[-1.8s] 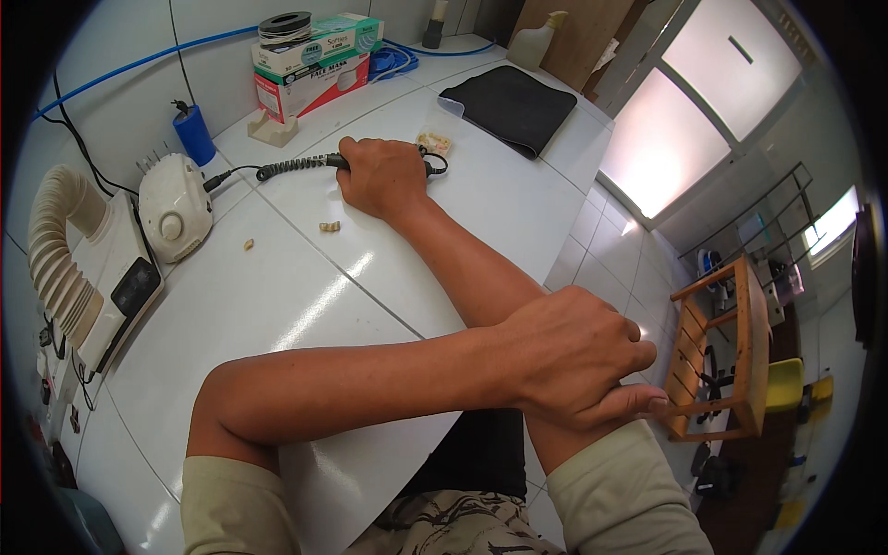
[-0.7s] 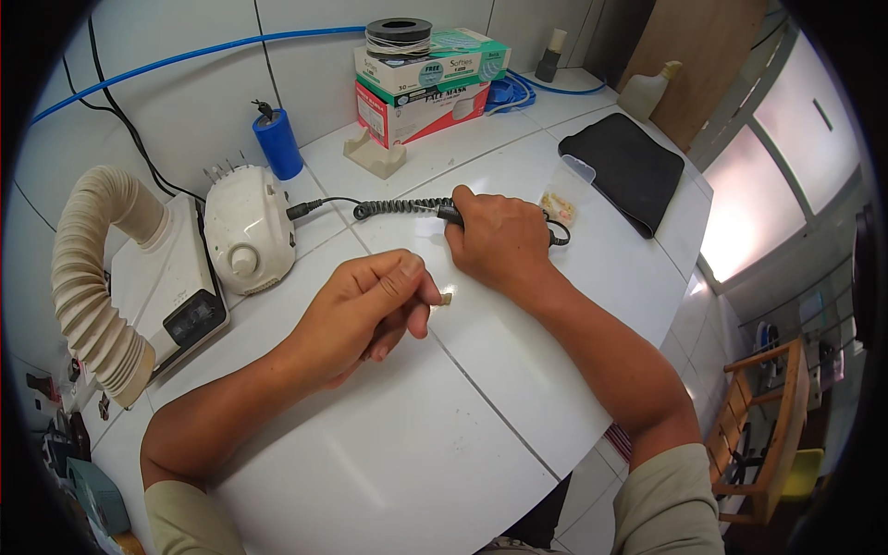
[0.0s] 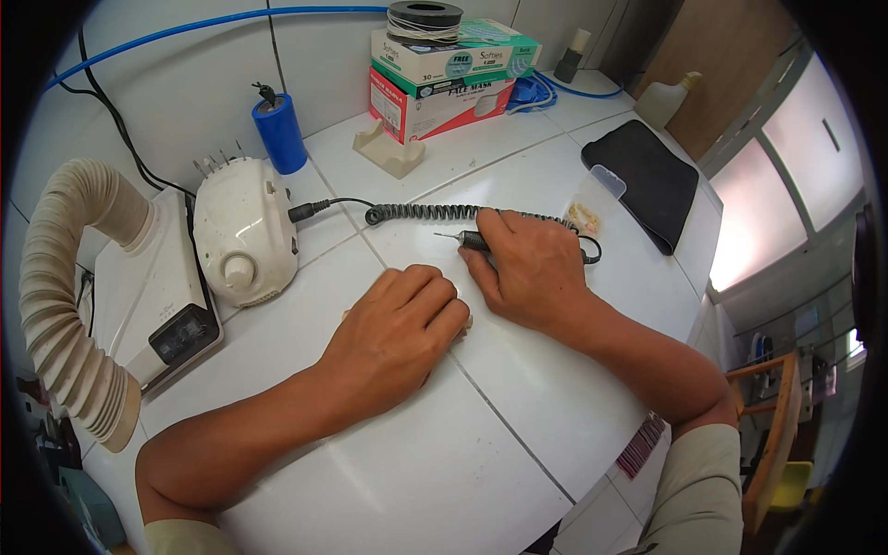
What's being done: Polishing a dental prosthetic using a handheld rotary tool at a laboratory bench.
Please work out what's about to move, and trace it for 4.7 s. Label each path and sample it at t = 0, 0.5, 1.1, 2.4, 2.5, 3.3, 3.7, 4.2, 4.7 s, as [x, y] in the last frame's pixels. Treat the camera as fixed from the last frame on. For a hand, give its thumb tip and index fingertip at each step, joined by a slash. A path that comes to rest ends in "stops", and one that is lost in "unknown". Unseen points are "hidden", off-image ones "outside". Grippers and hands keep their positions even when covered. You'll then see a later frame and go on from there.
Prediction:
black rotary handpiece with coiled cord: [477, 241] [508, 291] [507, 313] stops
small beige dental bridge: [468, 322] [452, 325] [452, 332] [454, 334] [453, 335] [454, 335] hidden hidden hidden
left hand: [452, 330]/[448, 319] [426, 346]/[430, 328] [434, 346]/[429, 329] [442, 348]/[435, 332] [443, 348]/[434, 332] [439, 348]/[432, 333] [428, 352]/[431, 337] [420, 359]/[433, 338] [427, 353]/[432, 335]
right hand: [468, 252]/[491, 241] [494, 301]/[523, 288] [488, 326]/[517, 309] [485, 335]/[508, 315] stops

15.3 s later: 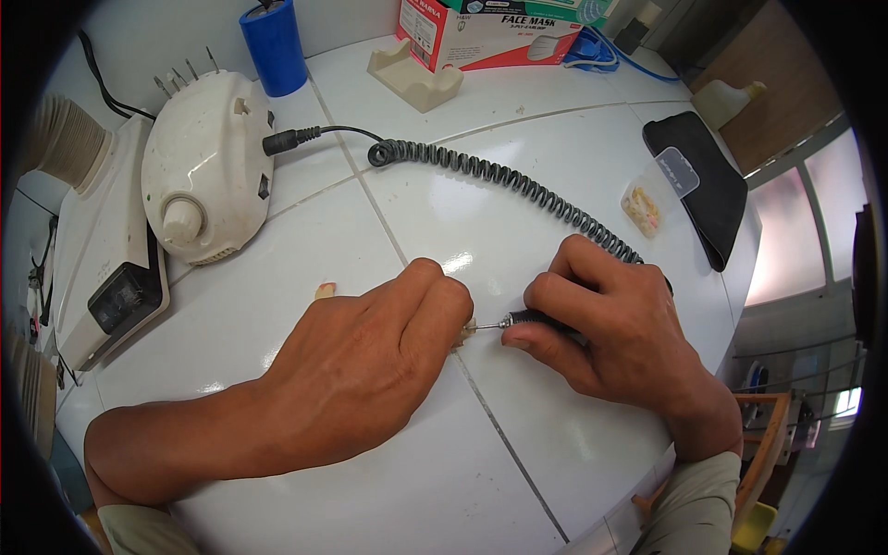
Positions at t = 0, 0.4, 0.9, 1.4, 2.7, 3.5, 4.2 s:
left hand: [427, 339]/[440, 322] [423, 342]/[439, 326] [427, 343]/[440, 326] [430, 343]/[436, 327] [389, 356]/[434, 328] [408, 349]/[432, 331] [414, 347]/[432, 331]

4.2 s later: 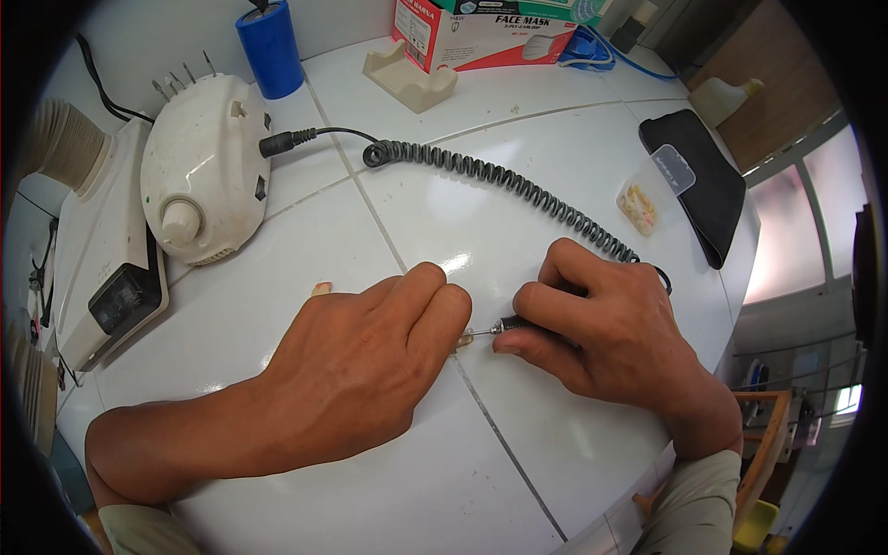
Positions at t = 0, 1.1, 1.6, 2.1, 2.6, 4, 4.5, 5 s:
left hand: [410, 346]/[427, 330] [432, 342]/[425, 331] [443, 341]/[422, 333] [440, 343]/[422, 332] [440, 349]/[427, 330] stops

